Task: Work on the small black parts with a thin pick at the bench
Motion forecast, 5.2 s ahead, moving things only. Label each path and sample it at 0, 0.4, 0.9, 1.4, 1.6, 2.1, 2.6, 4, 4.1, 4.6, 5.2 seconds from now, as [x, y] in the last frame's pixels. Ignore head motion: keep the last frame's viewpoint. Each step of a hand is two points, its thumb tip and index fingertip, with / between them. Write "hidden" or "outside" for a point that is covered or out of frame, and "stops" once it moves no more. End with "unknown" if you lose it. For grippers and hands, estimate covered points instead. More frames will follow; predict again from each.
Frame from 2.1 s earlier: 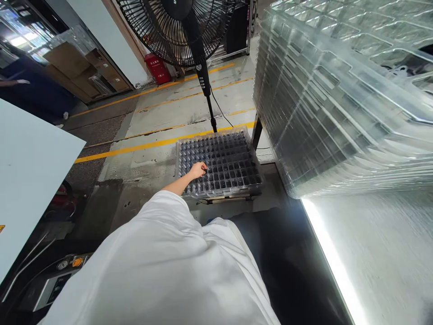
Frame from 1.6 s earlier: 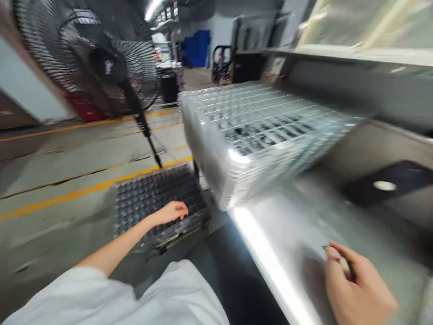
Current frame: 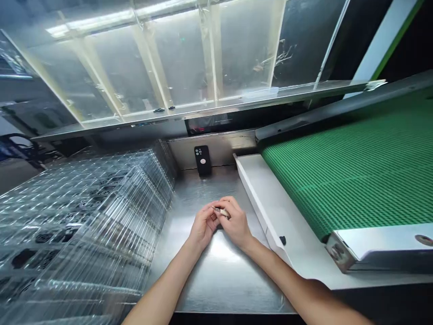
small black plastic part: hidden [215, 213] [214, 212] [211, 215] [214, 212] hidden hidden [213, 208] [213, 210] [210, 207] [204, 205]
left hand: [216, 206]/[216, 202] [216, 208]/[217, 201] [215, 208]/[216, 201] [214, 203]/[216, 207] [214, 202]/[219, 207] [216, 204]/[224, 202] [219, 206]/[225, 199] [212, 207]/[221, 200] [212, 207]/[220, 201] [211, 205]/[217, 202] [205, 202]/[211, 197]
right hand: [219, 209]/[213, 206] [220, 209]/[215, 208] [220, 210]/[214, 206] [216, 207]/[213, 205] [217, 206]/[215, 203] [215, 206]/[218, 201] [217, 207]/[218, 198] [216, 206]/[217, 212] [216, 206]/[217, 212] [215, 206]/[216, 211] [216, 207]/[215, 204]

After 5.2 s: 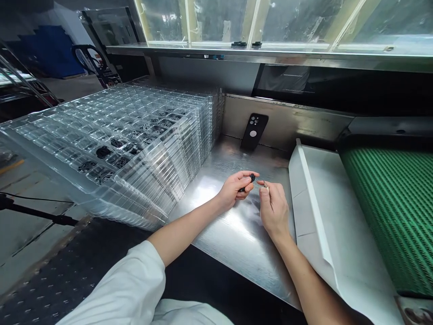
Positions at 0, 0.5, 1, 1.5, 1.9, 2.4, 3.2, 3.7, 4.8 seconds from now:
small black plastic part: [249, 181] [251, 183] [252, 182] [253, 183] [254, 185] [249, 193] [244, 187] [245, 189] [252, 187]
thin metal pick: [265, 188] [260, 192] [261, 190] [262, 190] [264, 191] [269, 195] [254, 200] [252, 201] [265, 199]
left hand: [255, 179]/[258, 176] [258, 181]/[261, 178] [258, 181]/[260, 179] [258, 181]/[262, 179] [259, 183]/[262, 182] [261, 184]/[258, 185] [250, 179]/[248, 182] stops
right hand: [262, 188]/[257, 184] [260, 188]/[254, 195] [261, 188]/[256, 196] [262, 188]/[257, 197] [263, 188]/[258, 193] [263, 188]/[261, 197] [248, 194]/[247, 189] [247, 195]/[246, 192] [258, 191]/[255, 190]

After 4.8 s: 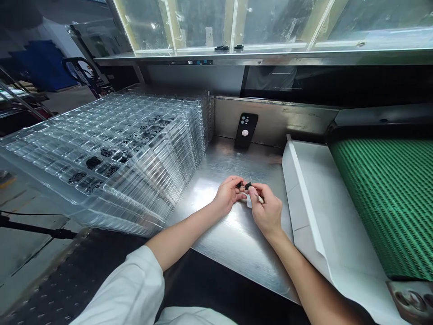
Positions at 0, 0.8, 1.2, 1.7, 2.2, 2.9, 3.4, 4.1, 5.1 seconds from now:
thin metal pick: [258, 197] [261, 195] [261, 195] [262, 196] [265, 196] [263, 196] [266, 181] [252, 186] [253, 187]
left hand: [243, 179]/[241, 181] [256, 182]/[252, 187] [254, 184]/[251, 184] [253, 181]/[252, 182] [254, 185]/[255, 182] [249, 179]/[250, 178] stops
right hand: [251, 189]/[249, 188] [254, 185]/[253, 193] [253, 186]/[252, 191] [253, 186]/[251, 190] [256, 186]/[253, 190] [252, 186]/[249, 187] [265, 183]/[253, 185] [251, 186]/[247, 193] [252, 186]/[249, 194]

